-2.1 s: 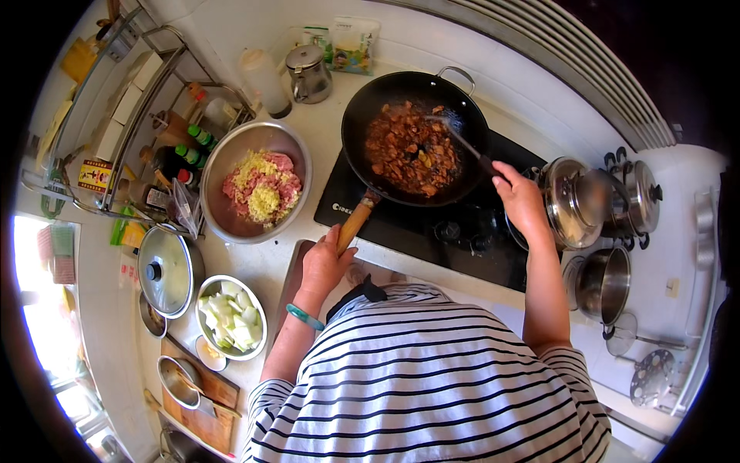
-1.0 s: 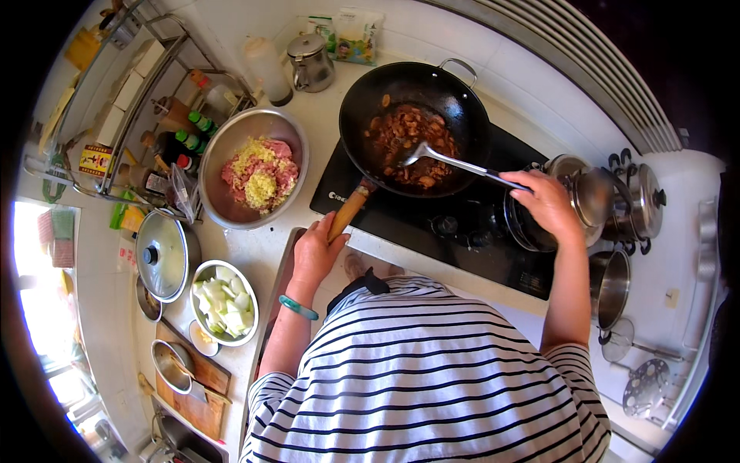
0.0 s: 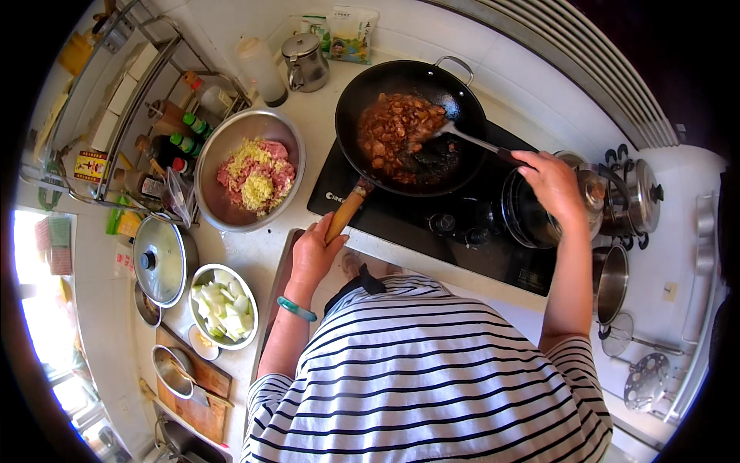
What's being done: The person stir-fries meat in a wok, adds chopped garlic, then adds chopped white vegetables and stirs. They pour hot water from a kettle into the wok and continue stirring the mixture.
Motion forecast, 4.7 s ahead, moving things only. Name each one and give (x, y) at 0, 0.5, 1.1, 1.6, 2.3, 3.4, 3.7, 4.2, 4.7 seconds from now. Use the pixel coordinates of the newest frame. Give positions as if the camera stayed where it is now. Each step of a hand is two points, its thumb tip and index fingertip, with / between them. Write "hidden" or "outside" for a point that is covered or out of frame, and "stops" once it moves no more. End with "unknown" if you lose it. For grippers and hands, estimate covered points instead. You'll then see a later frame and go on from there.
metal spatula with dark handle: (479, 142) (447, 129) (472, 157) (462, 152) hidden (459, 163) hidden hidden hidden
small blue bowl with white inside: (205, 341) (205, 341) (205, 341) (205, 341) (213, 339) (353, 143) (393, 131) (371, 104) (363, 103)
chopped garlic pieces: (205, 340) (205, 340) (205, 340) (205, 340) (212, 339) (353, 138) (393, 127) (401, 145) (411, 154)
left hand: (345, 239)/(330, 213) (343, 239)/(329, 213) (339, 237)/(326, 215) (227, 332)/(223, 333) (226, 350)/(221, 341) (329, 134)/(321, 136) (385, 107)/(369, 112) (379, 93)/(350, 80) (363, 89)/(337, 82)
right hand: (524, 171)/(519, 154) (477, 158)/(477, 145) (521, 187)/(513, 168) (499, 193)/(492, 168) (482, 191)/(482, 172) (492, 200)/(493, 183) (402, 137)/(399, 118) (398, 125)/(389, 119) (425, 134)/(410, 120)

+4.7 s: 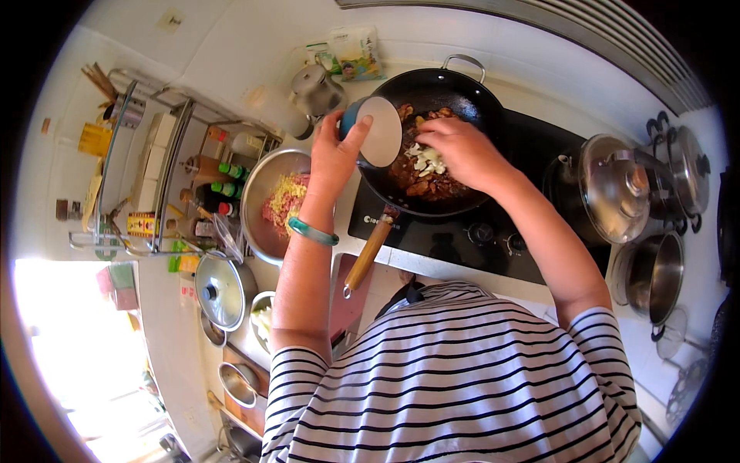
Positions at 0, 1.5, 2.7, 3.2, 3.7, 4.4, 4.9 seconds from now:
metal spatula with dark handle: hidden (515, 174) (509, 178) (490, 144) (516, 150) (494, 136) (458, 174)
small blue bowl with white inside: (373, 131) (255, 358) (258, 352) stops
left hand: (366, 121)/(345, 114) (252, 368)/(255, 358) (245, 360)/(243, 357) (479, 268)/(482, 260) (515, 220)/(513, 217) (438, 167)/(450, 155) (375, 234)/(361, 214)
right hand: (442, 149)/(423, 138) (568, 208)/(555, 177) (557, 215)/(547, 188) (526, 183)/(519, 160) (549, 197)/(546, 171) (523, 172)/(522, 150) (499, 204)/(488, 182)

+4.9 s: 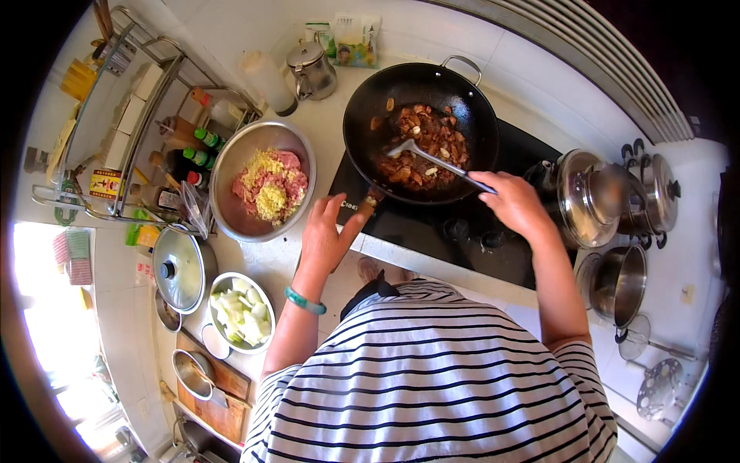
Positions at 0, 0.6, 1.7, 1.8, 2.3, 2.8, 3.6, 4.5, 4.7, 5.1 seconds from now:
metal spatula with dark handle: (445, 166) (476, 168) (460, 121) (437, 127) (489, 185) (458, 158) (480, 184) (451, 165) (471, 169) (434, 152)
left hand: (356, 217)/(342, 195) (362, 250)/(346, 221) stops
right hand: (483, 198)/(475, 176) (517, 207)/(513, 184) (489, 146)/(490, 133) (464, 155)/(466, 138) (548, 224)/(538, 196) (510, 199)/(499, 175) (517, 231)/(512, 204) (486, 204)/(482, 184) (505, 207)/(502, 184) (463, 188)/(462, 167)

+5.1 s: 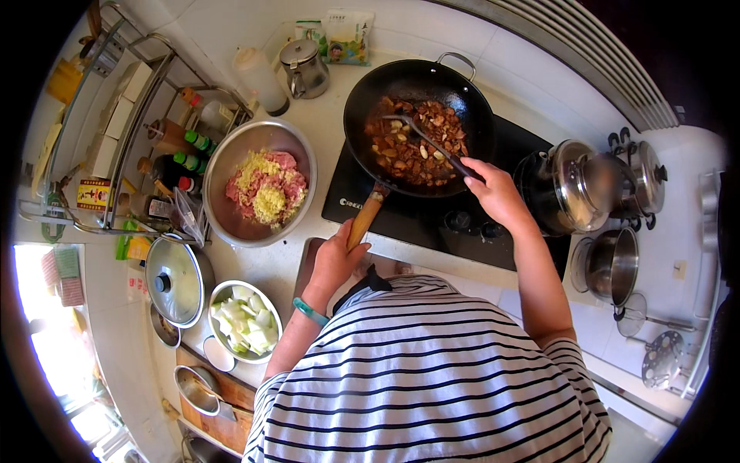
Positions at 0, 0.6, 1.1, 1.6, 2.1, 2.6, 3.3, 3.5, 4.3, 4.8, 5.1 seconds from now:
metal spatula with dark handle: (437, 147) (513, 184) (492, 168) (448, 147) (436, 111) (491, 167) (497, 143) (511, 154) (446, 126) (494, 176) (478, 181)
right hand: (467, 180)/(464, 160) (567, 212)/(558, 191) (541, 189)/(535, 173) (500, 175)/(491, 159) (488, 131)/(469, 119) (528, 198)/(526, 183) (545, 176)/(537, 157) (557, 180)/(549, 162) (483, 144)/(475, 136) (546, 213)/(536, 190) (527, 216)/(519, 196)

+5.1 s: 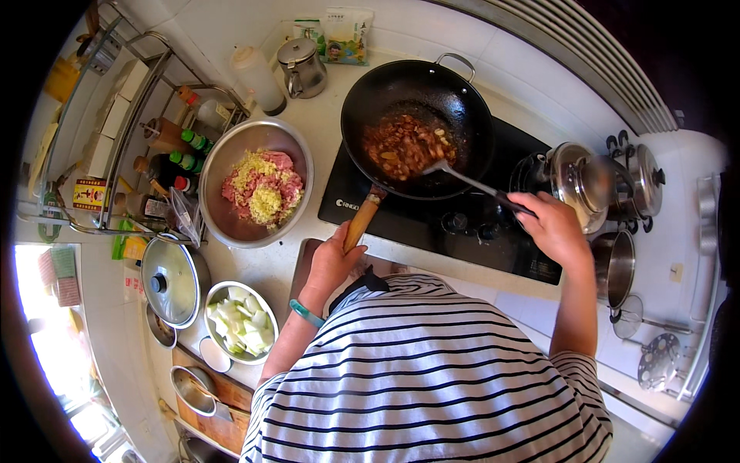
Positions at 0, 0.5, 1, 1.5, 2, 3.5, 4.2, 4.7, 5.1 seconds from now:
metal spatula with dark handle: (475, 183) (478, 120) (457, 157) (485, 177) (489, 182) (505, 194) (420, 142) (483, 153) (510, 188)
right hand: (524, 219)/(517, 199) (513, 140)/(504, 139) (509, 191)/(496, 165) (523, 218)/(520, 191) (532, 215)/(523, 193) (554, 225)/(546, 203) (487, 159)/(461, 154) (513, 191)/(511, 170) (554, 220)/(547, 195)

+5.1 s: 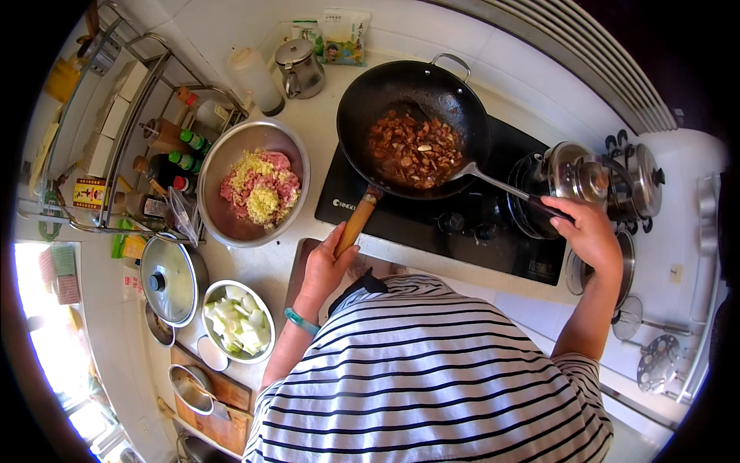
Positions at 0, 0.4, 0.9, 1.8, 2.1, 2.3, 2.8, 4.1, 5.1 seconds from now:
metal spatula with dark handle: (506, 188) (474, 128) (483, 178) (463, 135) (454, 169) (502, 179) (503, 157) (429, 134) (485, 174)
right hand: (551, 220)/(544, 195) (501, 163)/(501, 148) (532, 214)/(523, 190) (490, 168)/(490, 153) (502, 202)/(494, 180) (551, 212)/(544, 191) (554, 188)/(546, 169) (470, 159)/(463, 138) (543, 192)/(536, 176)

